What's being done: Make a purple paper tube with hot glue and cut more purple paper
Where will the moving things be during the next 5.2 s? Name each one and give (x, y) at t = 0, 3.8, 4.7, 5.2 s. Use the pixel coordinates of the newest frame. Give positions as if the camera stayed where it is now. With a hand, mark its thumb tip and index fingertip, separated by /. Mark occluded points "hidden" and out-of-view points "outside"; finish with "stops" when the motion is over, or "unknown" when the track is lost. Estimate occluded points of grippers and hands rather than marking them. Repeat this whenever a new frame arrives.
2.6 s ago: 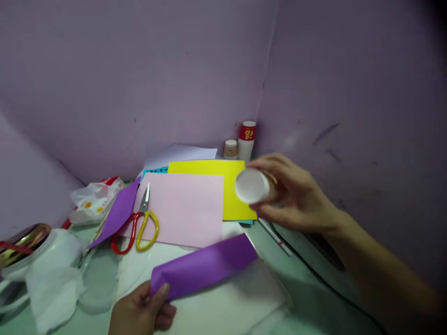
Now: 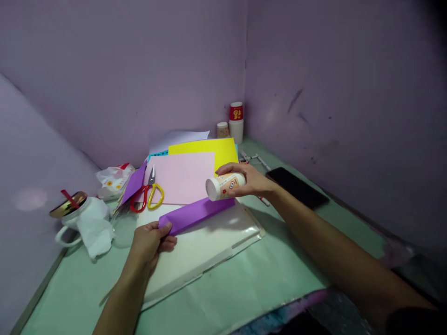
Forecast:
small patterned paper cup: (226, 186) (223, 122) stops
left hand: (174, 225)/(170, 226) (172, 227)/(161, 232) (174, 225)/(160, 238) (174, 223)/(165, 234)
right hand: (230, 196)/(221, 175) (231, 183)/(235, 198) (227, 197)/(238, 199) (225, 198)/(234, 201)

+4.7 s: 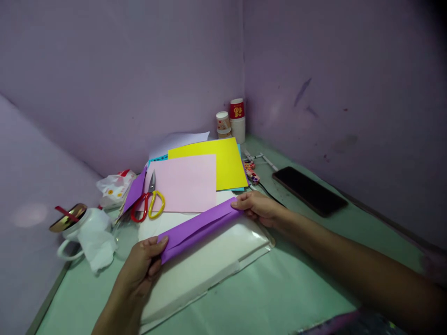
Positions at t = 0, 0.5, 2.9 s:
rolled purple paper sheet: (199, 229) (198, 226) (190, 214)
left hand: (173, 238)/(160, 253) (174, 235)/(166, 247) (164, 232)/(150, 228)
right hand: (230, 205)/(242, 207) (228, 206)/(238, 209) (230, 207)/(234, 212)

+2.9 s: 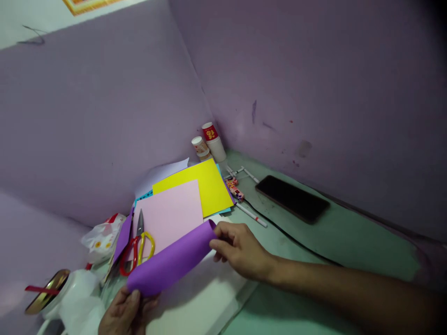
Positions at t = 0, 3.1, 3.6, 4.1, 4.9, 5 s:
rolled purple paper sheet: (172, 260) (177, 259) (178, 260) (177, 271) (189, 264) (191, 262)
right hand: (209, 243)/(214, 248) (207, 248)/(209, 244) (205, 248)/(212, 242) (203, 260)/(209, 253) (209, 256)/(206, 254) (209, 256)/(206, 255)

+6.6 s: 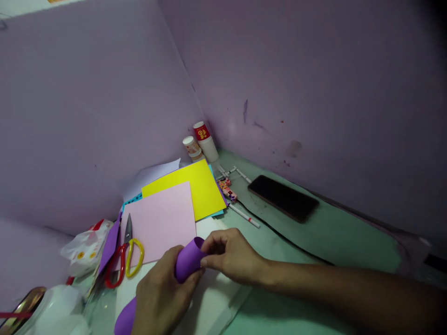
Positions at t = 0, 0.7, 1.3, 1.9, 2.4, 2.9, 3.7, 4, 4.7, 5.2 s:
rolled purple paper sheet: (179, 272) (173, 272) (177, 255) (172, 227) (151, 250) (163, 269) (172, 280) (174, 276) (177, 260) (175, 265)
left hand: (195, 266)/(188, 251) (191, 263)/(183, 252) (194, 269)/(176, 237) (31, 299)/(47, 288) (40, 324)/(73, 321) (129, 291)/(132, 306) (151, 304)/(136, 316) (146, 298)/(138, 316) (188, 266)/(180, 239) (178, 271)/(168, 252)
right hand: (201, 265)/(199, 258) (202, 267)/(192, 256) (204, 251)/(201, 255) (206, 220)/(209, 213) (207, 225)/(208, 220) (199, 242)/(210, 240) (205, 245)/(209, 245) (207, 245)/(210, 247) (205, 246)/(205, 250) (204, 260)/(198, 264)

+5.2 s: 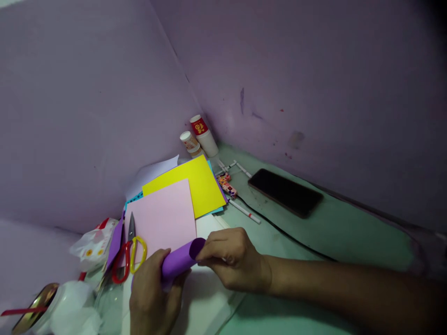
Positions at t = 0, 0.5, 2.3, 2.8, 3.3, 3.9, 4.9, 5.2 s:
rolled purple paper sheet: (173, 265) (173, 266) (167, 226) (173, 279) (180, 257) (184, 273) (183, 274) (186, 268)
left hand: (178, 269)/(167, 251) (175, 268)/(168, 253) outside/(101, 324) outside (109, 277)/(114, 273) (177, 283)/(181, 261) (177, 295)/(175, 260) (147, 309)/(146, 283)
right hand: (201, 261)/(193, 265) (200, 260)/(193, 270) (207, 221)/(214, 219) (206, 243)/(211, 241) (211, 233)/(212, 232) (211, 240)/(214, 239) (207, 239)/(207, 237) (216, 230)/(217, 229)

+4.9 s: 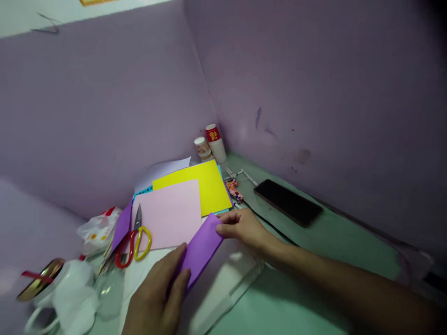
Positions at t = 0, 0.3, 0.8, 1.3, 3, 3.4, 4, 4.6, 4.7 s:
rolled purple paper sheet: (193, 259) (191, 258) (192, 258) (184, 260) (178, 268) (175, 266) (175, 265) stops
floral hot glue gun: (233, 190) (233, 190) (233, 190) (233, 190) (233, 190) (235, 194) (243, 182) (209, 252) (203, 253)
left hand: (186, 276)/(186, 246) (154, 289)/(151, 268) (143, 280)/(148, 296) (155, 285)/(149, 295) (148, 287)/(135, 306) (143, 284)/(133, 306) (144, 284)/(133, 303) (141, 287)/(130, 301) (141, 287)/(131, 301)

